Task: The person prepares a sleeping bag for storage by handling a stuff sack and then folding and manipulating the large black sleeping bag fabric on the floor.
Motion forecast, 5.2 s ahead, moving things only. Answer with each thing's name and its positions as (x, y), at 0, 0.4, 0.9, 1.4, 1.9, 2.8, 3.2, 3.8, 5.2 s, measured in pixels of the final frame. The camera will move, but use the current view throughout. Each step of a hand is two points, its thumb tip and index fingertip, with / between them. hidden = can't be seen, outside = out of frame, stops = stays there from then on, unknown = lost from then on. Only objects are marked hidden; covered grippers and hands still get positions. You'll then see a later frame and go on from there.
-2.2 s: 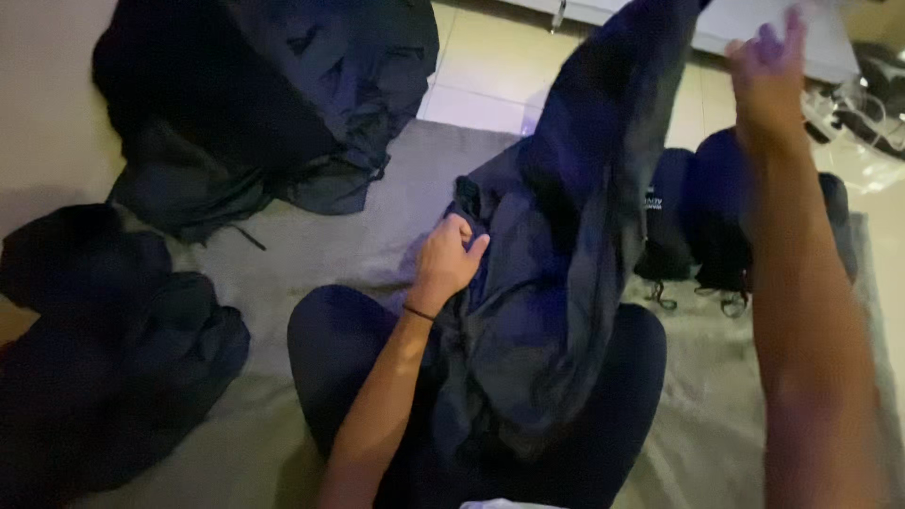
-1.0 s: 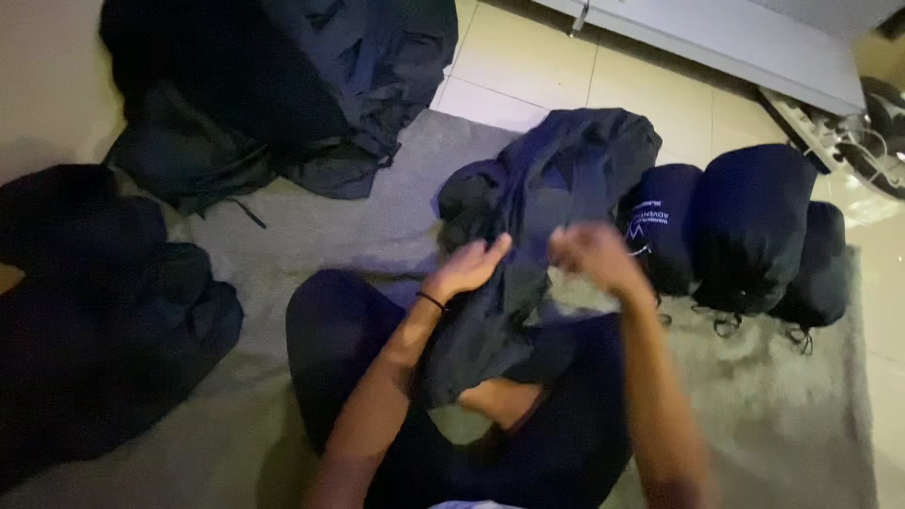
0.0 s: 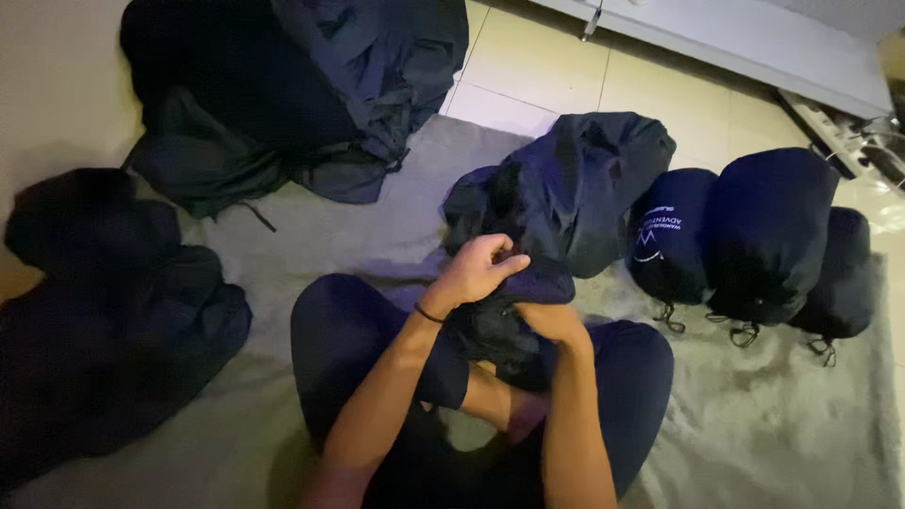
left hand: (527, 257)/(510, 263) (505, 241)/(494, 259) (487, 222)/(482, 239) (513, 256)/(493, 273) (498, 243)/(493, 244) (521, 270)/(515, 273) (523, 248)/(530, 260) (522, 251)/(520, 285) (523, 243)/(507, 277)
right hand: (517, 293)/(525, 305) (549, 258)/(541, 274) (553, 260)/(558, 284) (570, 255)/(560, 279) (531, 288)/(545, 295) (568, 256)/(564, 275) (556, 280)/(565, 284) (558, 274)/(551, 301) (562, 269)/(569, 291)

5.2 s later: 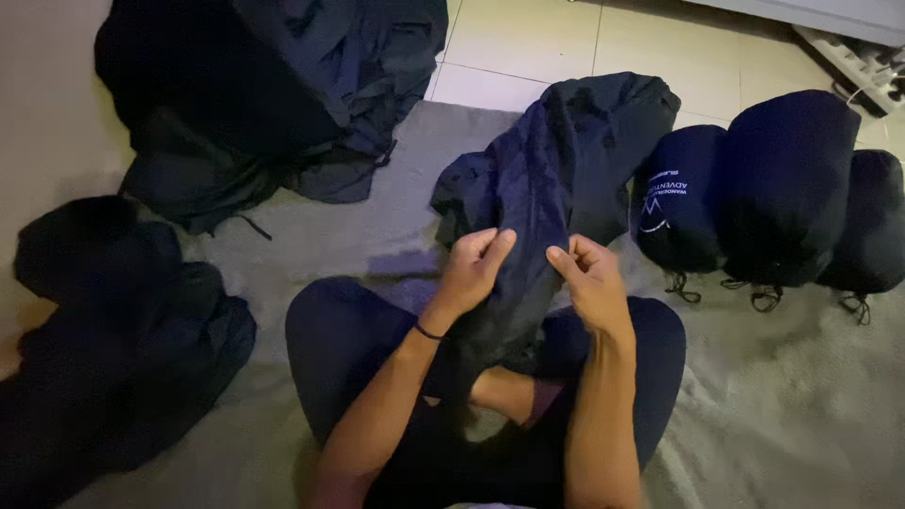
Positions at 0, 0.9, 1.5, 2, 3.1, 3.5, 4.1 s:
black sleeping bag: (534, 219) (531, 224) (529, 226) (523, 228) (532, 233) (536, 238) (536, 239)
left hand: (507, 229)/(495, 265) (502, 233)/(501, 257) (504, 227)/(489, 250) (483, 219)/(477, 240) (497, 225)/(489, 247) (517, 254)/(501, 276) (511, 235)/(492, 263)
right hand: (553, 251)/(563, 274) (543, 247)/(552, 283) (533, 262)/(557, 256) (537, 274)/(555, 264) (565, 261)/(578, 238) (550, 252)/(566, 278) (566, 259)/(584, 282)

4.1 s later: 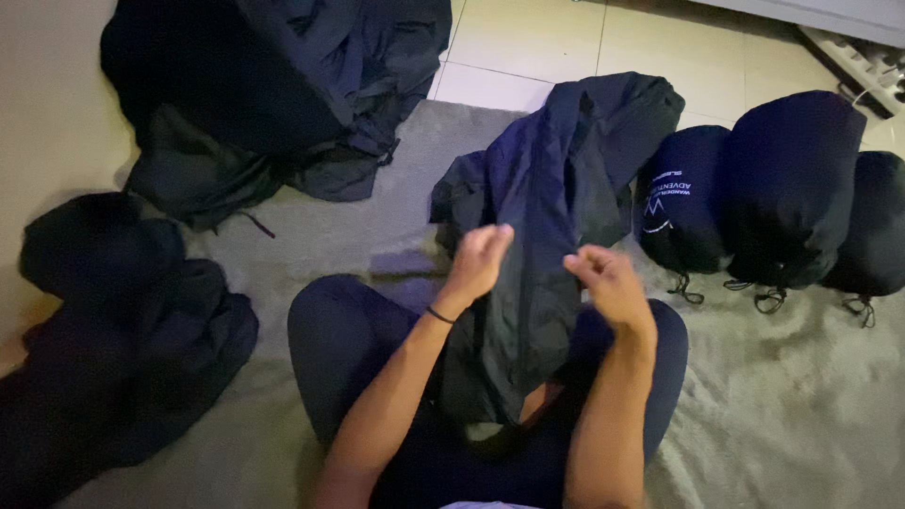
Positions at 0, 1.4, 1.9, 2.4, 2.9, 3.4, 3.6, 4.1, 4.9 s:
left hand: (512, 234)/(493, 261) (511, 234)/(495, 265) (504, 255)/(493, 265) (496, 227)/(488, 233) (496, 224)/(491, 250) (522, 255)/(495, 278) (508, 223)/(500, 252) (491, 220)/(482, 247) (503, 226)/(492, 246)
right hand: (567, 257)/(586, 280) (573, 232)/(587, 235) (553, 236)/(546, 260) (537, 254)/(555, 261) (559, 238)/(568, 235) (572, 241)/(559, 259) (554, 251)/(566, 274) (569, 237)/(578, 267) (552, 254)/(566, 273)

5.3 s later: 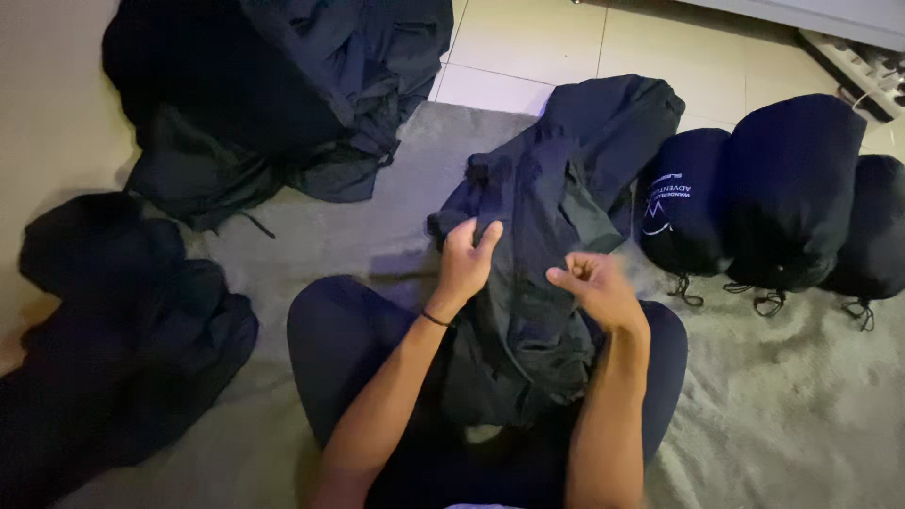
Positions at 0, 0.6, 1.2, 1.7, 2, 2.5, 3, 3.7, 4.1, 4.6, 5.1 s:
left hand: (500, 226)/(488, 250) (504, 227)/(488, 255) (533, 262)/(503, 282) (514, 237)/(495, 267) (509, 237)/(489, 256) (508, 260)/(506, 276) (502, 227)/(492, 252) (523, 283)/(499, 290) (533, 249)/(511, 270) (510, 226)/(503, 247) (521, 252)/(510, 263)
right hand: (551, 266)/(579, 286) (559, 252)/(570, 273) (568, 247)/(578, 282) (561, 247)/(581, 277) (556, 269)/(588, 292) (552, 261)/(560, 301) (547, 269)/(577, 292) (584, 243)/(596, 283) (583, 279)/(579, 289) (574, 259)/(589, 284) (581, 264)/(590, 293)

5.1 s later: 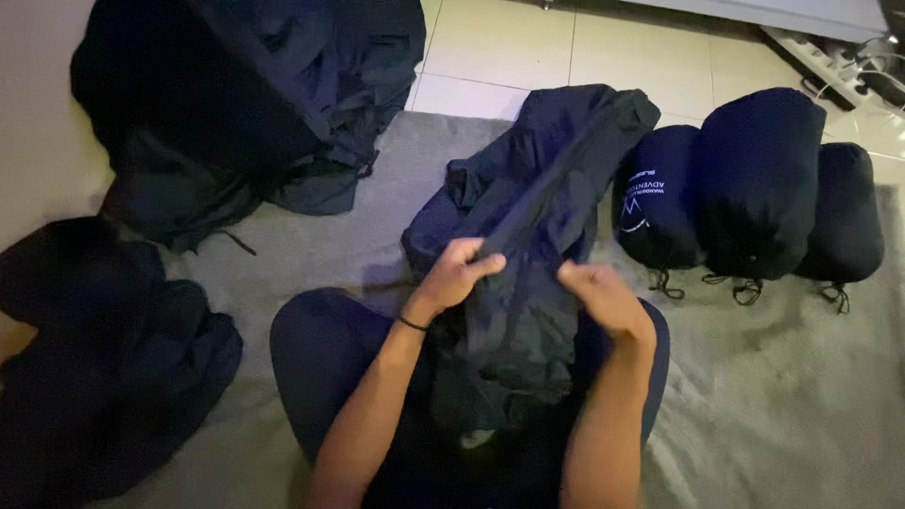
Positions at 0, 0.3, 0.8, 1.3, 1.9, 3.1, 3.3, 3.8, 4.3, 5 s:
left hand: (502, 260)/(492, 271) (517, 258)/(494, 270) (445, 224)/(444, 227) (497, 249)/(488, 246) (482, 241)/(478, 262) (474, 229)/(459, 248) (480, 240)/(471, 236) (497, 243)/(472, 270) (492, 237)/(476, 250) (504, 242)/(481, 242)
right hand: (561, 269)/(573, 296) (538, 266)/(560, 287) (550, 245)/(548, 267) (533, 258)/(545, 281) (530, 271)/(547, 304) (501, 284)/(523, 306) (517, 276)/(530, 306) (519, 272)/(537, 292) (513, 271)/(526, 303) (536, 251)/(538, 283)

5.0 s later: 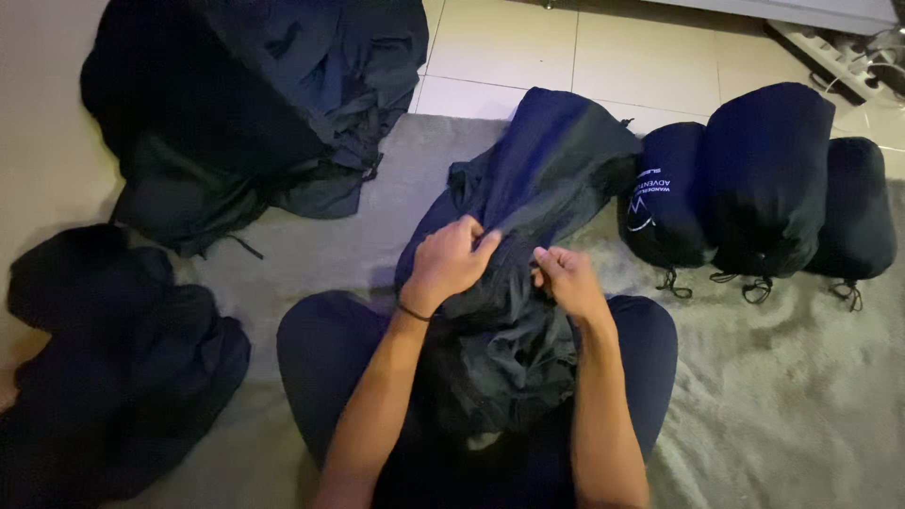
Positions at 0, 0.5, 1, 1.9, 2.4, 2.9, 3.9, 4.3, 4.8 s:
black sleeping bag: (506, 254) (500, 258) (497, 260) (500, 262) (496, 262) (494, 274) stops
left hand: (503, 240)/(481, 239) (493, 224)/(476, 248) (484, 298)/(462, 300) (513, 283)/(501, 282) (507, 307)/(491, 297) (479, 236)/(469, 261) (483, 240)/(495, 243) (462, 223)/(464, 237) (505, 247)/(501, 255)
right hand: (536, 248)/(538, 280) (527, 250)/(527, 293) (534, 246)/(539, 261) (594, 237)/(564, 251) (616, 183)/(635, 167) (512, 253)/(516, 265) (536, 241)/(543, 262) (545, 245)/(554, 264) (583, 232)/(578, 248)

